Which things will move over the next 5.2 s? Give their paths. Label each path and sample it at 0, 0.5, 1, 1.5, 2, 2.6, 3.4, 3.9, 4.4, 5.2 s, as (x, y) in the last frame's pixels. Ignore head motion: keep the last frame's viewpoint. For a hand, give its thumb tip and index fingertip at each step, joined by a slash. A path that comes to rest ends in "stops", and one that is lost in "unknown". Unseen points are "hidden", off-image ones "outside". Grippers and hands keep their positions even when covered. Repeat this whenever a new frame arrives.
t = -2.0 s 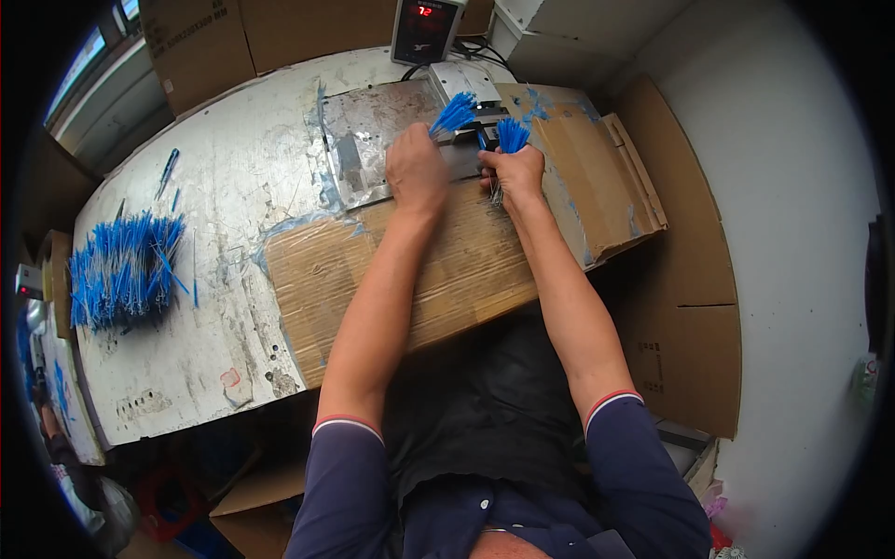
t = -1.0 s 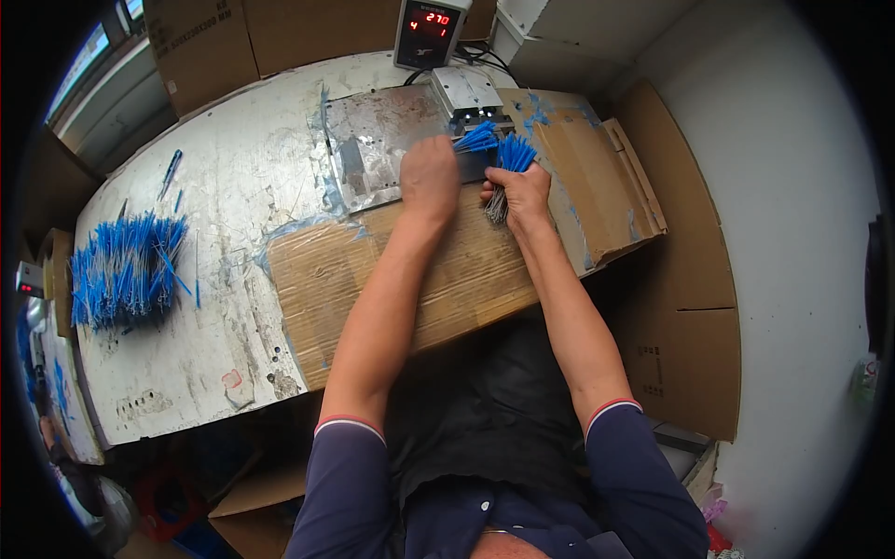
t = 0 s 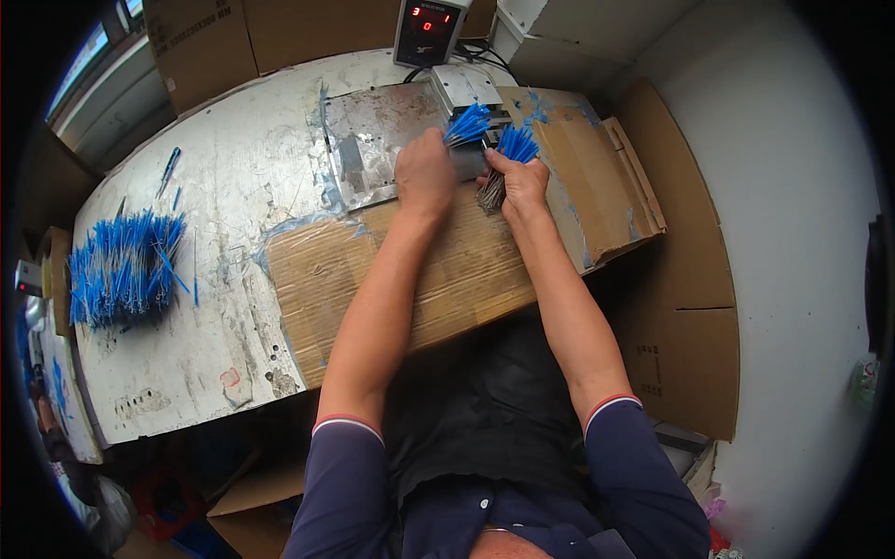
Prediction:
bundle of blue-tipped metal wires: (463, 129) (467, 137) (449, 118) (456, 125) (464, 134) (445, 118) (462, 131) (467, 140) (451, 122) (460, 131)
right hand: (486, 149)/(497, 149) (492, 163)/(497, 160) (487, 157)/(493, 156) (487, 154)/(495, 155) (492, 167)/(507, 167) (484, 160)/(494, 162) (500, 156)/(501, 153) (494, 163)/(502, 159) (483, 160)/(494, 155) (489, 147)/(494, 148)

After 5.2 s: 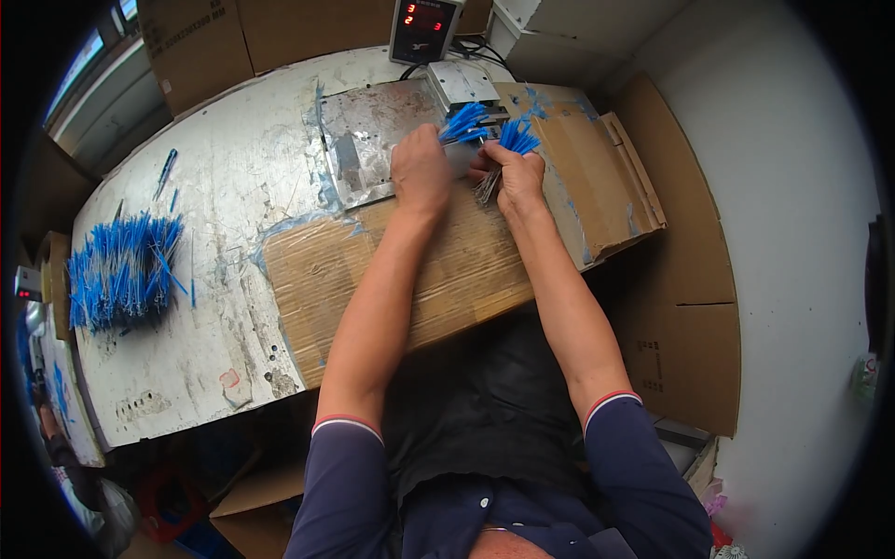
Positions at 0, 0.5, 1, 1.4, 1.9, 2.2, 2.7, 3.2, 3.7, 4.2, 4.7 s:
bundle of blue-tipped metal wires: (457, 127) (463, 133) (439, 113) (440, 112) (457, 124) (459, 127) (467, 135) (438, 111) (431, 112) (445, 114) (456, 119)
left hand: (436, 143)/(435, 132) (439, 148)/(440, 138) (424, 138)/(423, 126) (423, 135)/(423, 123) (438, 144)/(437, 133) (440, 147)/(441, 138) (443, 153)/(445, 144) (428, 136)/(427, 124) (420, 140)/(416, 123) (430, 141)/(429, 129) (436, 145)/(438, 131)
right hand: (487, 144)/(492, 144) (487, 155)/(494, 147) (488, 158)/(498, 146) (487, 151)/(497, 144) (496, 139)/(497, 136) (495, 151)/(492, 149) (499, 152)/(500, 157) (489, 157)/(494, 159) (484, 151)/(490, 153) (489, 150)/(494, 152) (487, 162)/(492, 161)

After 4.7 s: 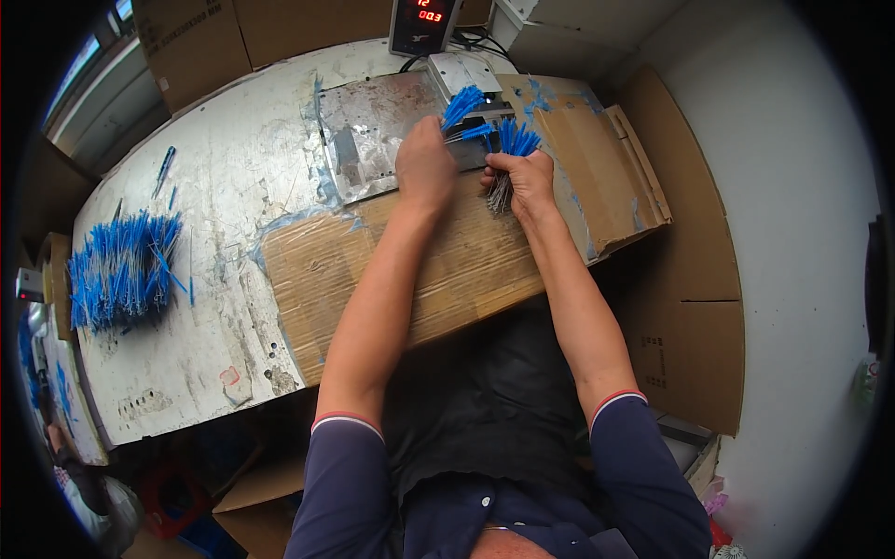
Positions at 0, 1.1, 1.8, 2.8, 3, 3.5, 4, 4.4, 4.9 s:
bundle of blue-tipped metal wires: (457, 112) (450, 107) (464, 123) (445, 109) (451, 112) (466, 125) (419, 103) (375, 114) (365, 128)
bundle of blue-tipped metal wires: (513, 151) (506, 141) (512, 153) (517, 139) (524, 138) (522, 149) (533, 148) (516, 143) (501, 142)
left hand: (437, 138)/(439, 124) (430, 132)/(430, 120) (437, 144)/(445, 126) (427, 131)/(427, 116) (431, 137)/(433, 121) (438, 144)/(444, 125) (432, 124)/(430, 121) (410, 117)/(411, 114) (401, 133)/(399, 125)
right hand: (489, 155)/(495, 154) (484, 140)/(489, 141) (487, 151)/(494, 144) (491, 135)/(496, 141) (507, 128)/(509, 132) (507, 148)/(500, 141) (517, 146)/(509, 149) (509, 143)/(495, 148) (494, 145)/(483, 142)

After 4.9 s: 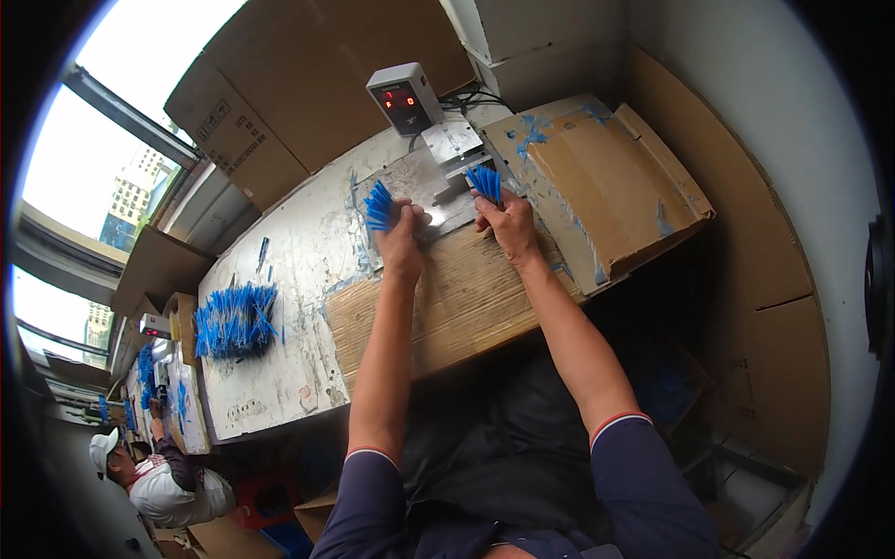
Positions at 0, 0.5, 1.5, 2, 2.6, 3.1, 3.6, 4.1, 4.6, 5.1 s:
bundle of blue-tipped metal wires: (380, 211) (417, 200) (421, 191) (437, 196) (410, 198) (415, 196) (419, 195) (454, 197) (437, 194) (440, 194)
bundle of blue-tipped metal wires: (488, 191) (467, 205) (484, 200) (491, 202) (504, 187) (507, 192) (506, 190) (505, 199) (498, 189) (501, 187)
left hand: (409, 207)/(408, 201) (444, 200)/(447, 199) (448, 186)/(451, 187) (456, 194)/(458, 192) (419, 192)/(416, 191) (422, 194)/(419, 191) (416, 201)/(407, 195) (441, 210)/(444, 203) (431, 210)/(429, 202) (434, 204)/(429, 197)
right hand: (479, 197)/(474, 196) (459, 218)/(460, 222) (467, 210)/(468, 207) (477, 210)/(477, 208) (492, 199)/(495, 198) (491, 202)/(496, 200) (487, 195)/(493, 196) (486, 202)/(493, 198) (479, 201)/(489, 195) (479, 193)/(488, 190)

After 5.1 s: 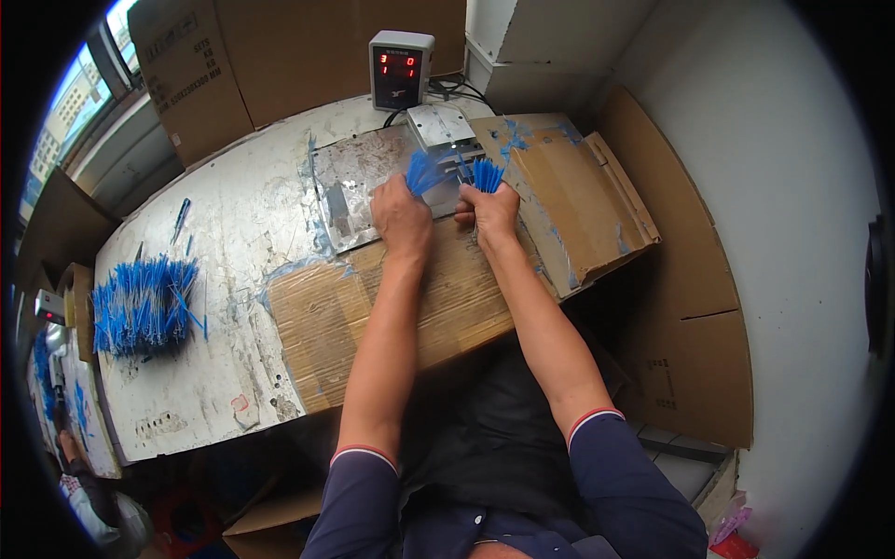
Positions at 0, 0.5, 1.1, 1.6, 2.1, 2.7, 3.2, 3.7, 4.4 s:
bundle of blue-tipped metal wires: (420, 177) (433, 179) (417, 173) (424, 173) (431, 177) (425, 172) (418, 168) (422, 169) (440, 174)
right hand: (462, 185)/(471, 184) (469, 196)/(476, 192) (465, 195)/(475, 190) (466, 186)/(471, 187) (467, 190)/(473, 185) (459, 197)/(469, 197) (460, 193)/(474, 189) (468, 184)/(472, 185) (477, 196)/(476, 195)

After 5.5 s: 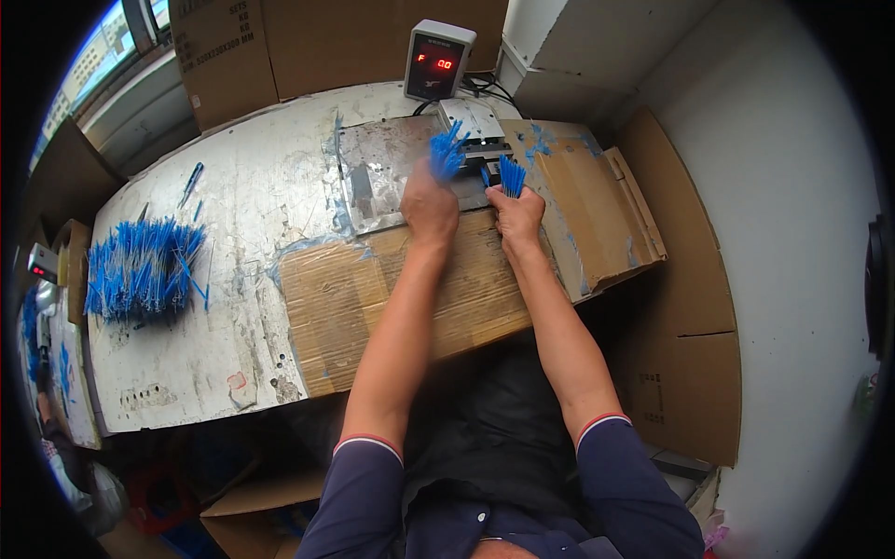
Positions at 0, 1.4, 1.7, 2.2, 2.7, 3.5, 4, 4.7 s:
bundle of blue-tipped metal wires: (445, 158) (464, 170) (445, 159) (450, 162) (458, 165) (445, 154) (451, 161) (467, 170)

